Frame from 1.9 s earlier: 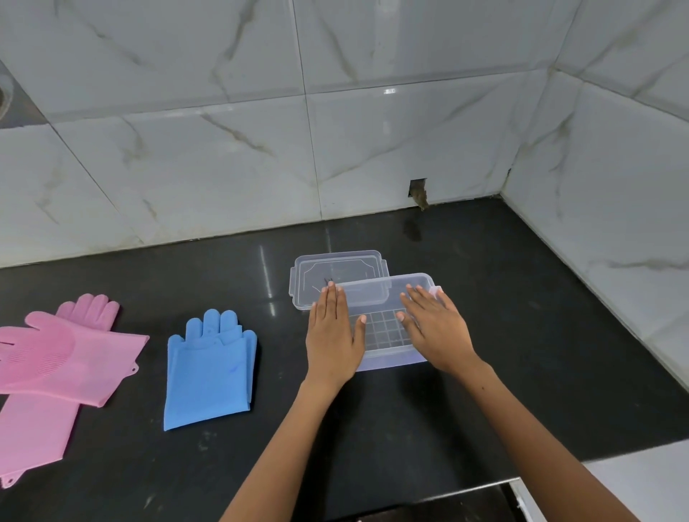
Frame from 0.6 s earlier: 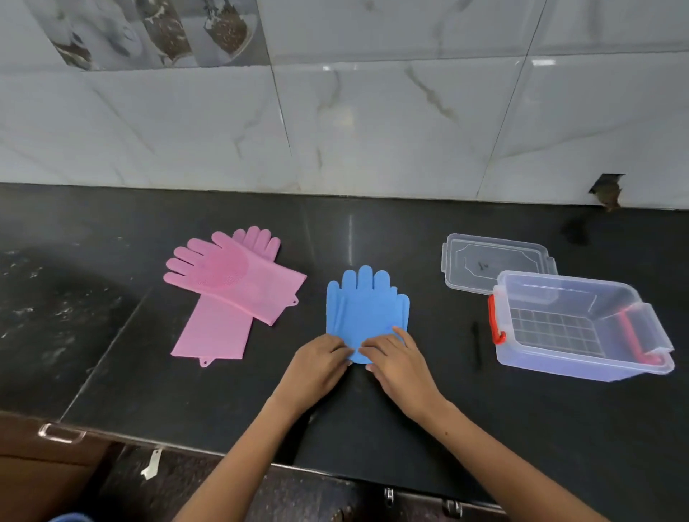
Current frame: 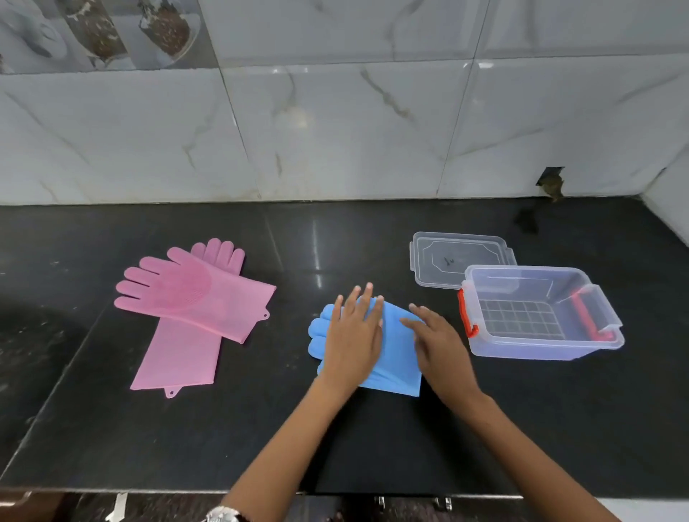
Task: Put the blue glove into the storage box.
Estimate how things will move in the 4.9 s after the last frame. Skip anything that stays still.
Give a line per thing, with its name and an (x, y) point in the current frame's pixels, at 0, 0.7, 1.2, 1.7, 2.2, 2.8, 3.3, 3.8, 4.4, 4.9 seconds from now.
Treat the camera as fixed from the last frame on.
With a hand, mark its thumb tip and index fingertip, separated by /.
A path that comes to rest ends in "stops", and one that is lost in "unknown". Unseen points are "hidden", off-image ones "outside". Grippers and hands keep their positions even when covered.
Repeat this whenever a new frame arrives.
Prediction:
folded blue rubber gloves: (371, 348) (365, 343) (366, 348) (367, 346) (388, 314) (547, 296) (558, 298) (567, 310) (547, 314) (533, 325)
left hand: (375, 322)/(377, 302) (355, 342)/(356, 312) (321, 343)/(327, 309) (325, 354)/(327, 317) (342, 316)/(340, 275) (501, 302)/(485, 263) (555, 305)/(542, 258) (554, 295)/(549, 255) (547, 321)/(540, 277) (525, 336)/(529, 297)
right hand: (417, 339)/(404, 320) (364, 344)/(371, 310) (407, 347)/(415, 320) (405, 357)/(413, 331) (432, 318)/(439, 288) (592, 299)/(588, 268) (596, 304)/(589, 274) (607, 314)/(588, 285) (556, 329)/(554, 284) (542, 343)/(535, 306)

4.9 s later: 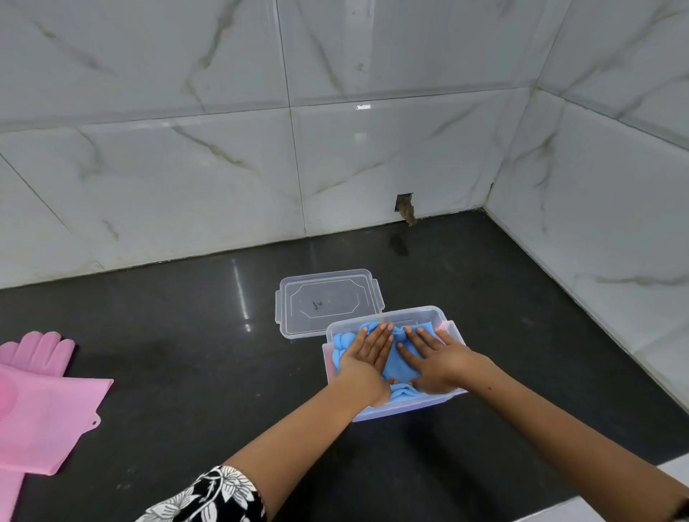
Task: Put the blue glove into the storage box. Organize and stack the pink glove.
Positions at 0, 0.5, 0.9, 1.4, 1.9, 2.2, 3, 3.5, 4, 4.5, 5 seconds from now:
folded blue rubber gloves: (393, 361) (389, 347) (382, 352) stops
pink rubber glove: (38, 418) (38, 418) (38, 418) (38, 418) (25, 405) (24, 402) (141, 336) (172, 433) (171, 434) (139, 439) (114, 436)
left hand: (389, 373)/(389, 330) (382, 366)/(383, 325) (309, 322)/(315, 294) (33, 468)/(40, 431) outside outside (91, 307)/(110, 306) (115, 414)/(140, 396) (150, 420)/(153, 382) (99, 411)/(110, 386) (62, 393)/(78, 379)
right hand: (403, 378)/(396, 338) (395, 363)/(391, 330) (351, 328)/(338, 313) (73, 463)/(78, 456) (15, 474)/(32, 433) (30, 451)/(32, 438) (172, 363)/(168, 341) outside/(117, 484) (148, 430)/(168, 392) (159, 407)/(162, 384) (163, 392)/(164, 379)

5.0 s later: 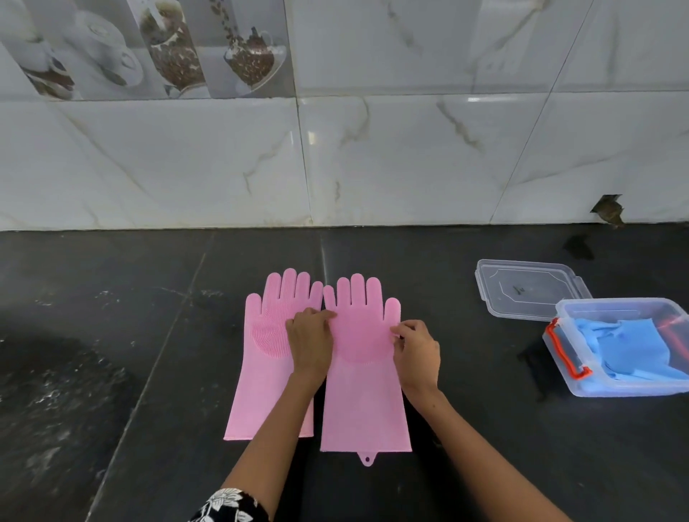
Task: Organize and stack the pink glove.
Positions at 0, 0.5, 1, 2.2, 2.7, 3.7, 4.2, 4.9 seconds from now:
pink rubber glove: (363, 364) (365, 363) (365, 363) (359, 364) (352, 375) (352, 371) (352, 370) (349, 375)
pink rubber glove: (271, 361) (279, 359) (277, 359) (447, 369) (450, 371) (447, 372) (447, 372) (453, 376)
left hand: (322, 319)/(330, 310) (242, 343)/(253, 329) (240, 333)/(250, 307) (387, 357)/(382, 325) (377, 367)/(371, 334) (386, 366)/(374, 330) (387, 368)/(373, 331) (410, 346)/(404, 331)
right hand: (398, 337)/(394, 327) (302, 341)/(307, 333) (309, 328)/(309, 320) (422, 344)/(436, 315) (414, 362)/(420, 328) (413, 344)/(424, 314) (413, 344)/(425, 314) (474, 367)/(481, 349)

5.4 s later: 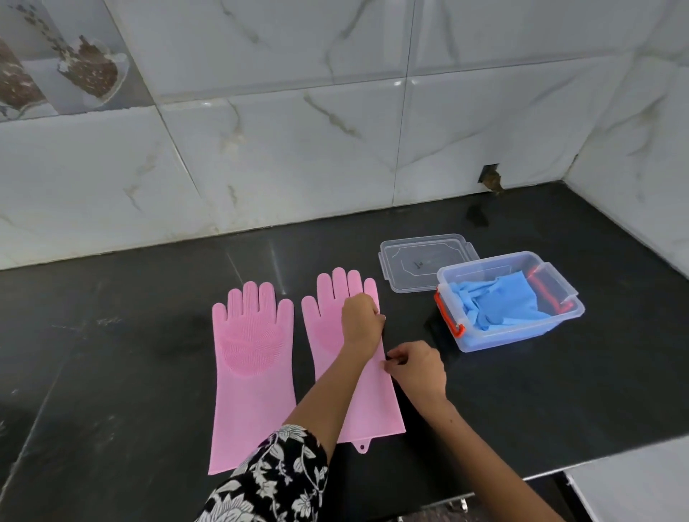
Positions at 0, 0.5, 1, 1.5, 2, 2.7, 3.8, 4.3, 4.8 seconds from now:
pink rubber glove: (253, 375) (253, 375) (253, 375) (253, 375) (256, 380) (263, 385) (270, 381) (265, 380) (265, 373)
pink rubber glove: (353, 357) (327, 355) (243, 378) (244, 378) (254, 377) (260, 381) (268, 378) (264, 378) (264, 371)
left hand: (382, 312)/(376, 313) (314, 296)/(322, 297) (197, 352)/(202, 353) (211, 378)/(210, 380) (220, 385)/(219, 384) (229, 396)/(228, 399) (255, 377)/(243, 346) (221, 409)/(234, 383) (222, 396)/(234, 381)
right hand: (385, 360)/(386, 353) (339, 347)/(335, 336) (228, 390)/(235, 378) (271, 384)/(277, 375) (291, 385)/(299, 382) (315, 391)/(309, 390) (284, 363)/(276, 333) (308, 387)/(292, 372) (310, 372)/(300, 366)

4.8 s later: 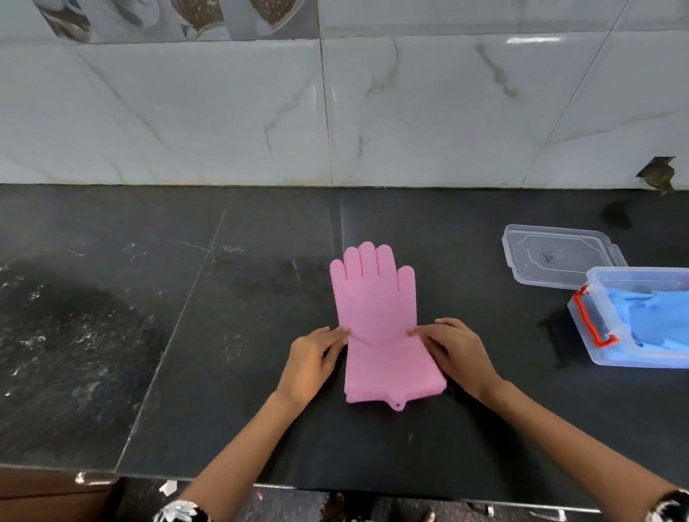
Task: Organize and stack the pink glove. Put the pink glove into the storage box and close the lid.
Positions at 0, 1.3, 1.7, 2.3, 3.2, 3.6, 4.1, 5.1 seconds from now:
pink rubber glove: (380, 332) (371, 288) (373, 294) (418, 321) (414, 318) (416, 319) (419, 320) outside
pink rubber glove: (379, 329) (371, 287) (373, 292) (415, 319) (412, 316) (414, 316) (417, 317) outside
left hand: (336, 343)/(349, 332) (349, 297)/(362, 277) (366, 306)/(361, 300) (419, 314)/(424, 289) (396, 300)/(401, 276) (374, 320)/(379, 293) (379, 316)/(379, 281) (665, 318)/(630, 276)
right hand: (424, 342)/(416, 334) (369, 325)/(378, 295) (404, 319)/(390, 315) (462, 332)/(431, 330) (442, 313)/(447, 289) (454, 329)/(457, 306) (459, 327)/(465, 300) outside

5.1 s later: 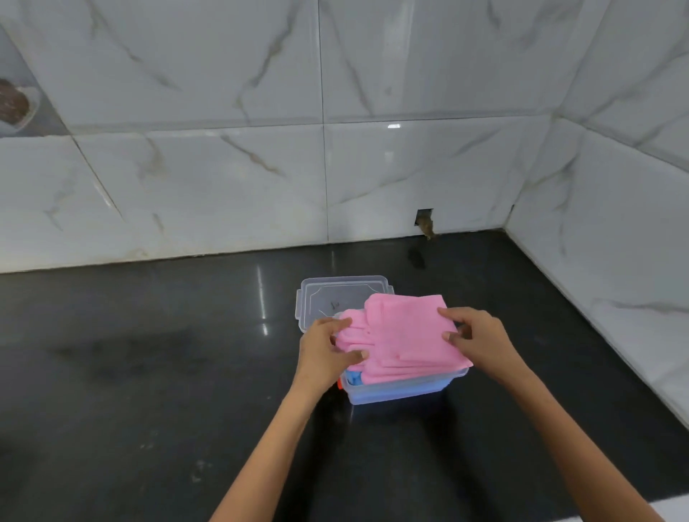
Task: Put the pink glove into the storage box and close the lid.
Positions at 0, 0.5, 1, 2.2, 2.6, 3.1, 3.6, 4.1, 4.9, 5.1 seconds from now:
pink rubber glove: (401, 340) (397, 342) (379, 357) stops
pink rubber glove: (398, 338) (397, 339) (379, 355) stops
clear plastic lid: (342, 300) (342, 300) (342, 300) (342, 300) (347, 299) (366, 268) (379, 344) (379, 349) stops
clear plastic box with red latches: (402, 368) (402, 368) (402, 368) (402, 368) (402, 368) (402, 368) (402, 368) (402, 368) (379, 363) (381, 363)
left hand: (367, 353)/(351, 318) (392, 355)/(387, 315) (370, 377)/(372, 340) (303, 310)/(307, 316) (297, 305)/(301, 314) (303, 273)/(307, 251) (329, 356)/(322, 335) (331, 353)/(323, 350) (331, 350)/(331, 363) (323, 351)/(326, 359)
right hand: (447, 333)/(441, 307) (407, 352)/(400, 313) (387, 375)/(382, 337) (408, 291)/(409, 300) (405, 306)/(399, 307) (432, 259)/(441, 254) (436, 323)/(434, 338) (431, 324)/(429, 344) (436, 325)/(436, 353) (436, 324)/(435, 353)

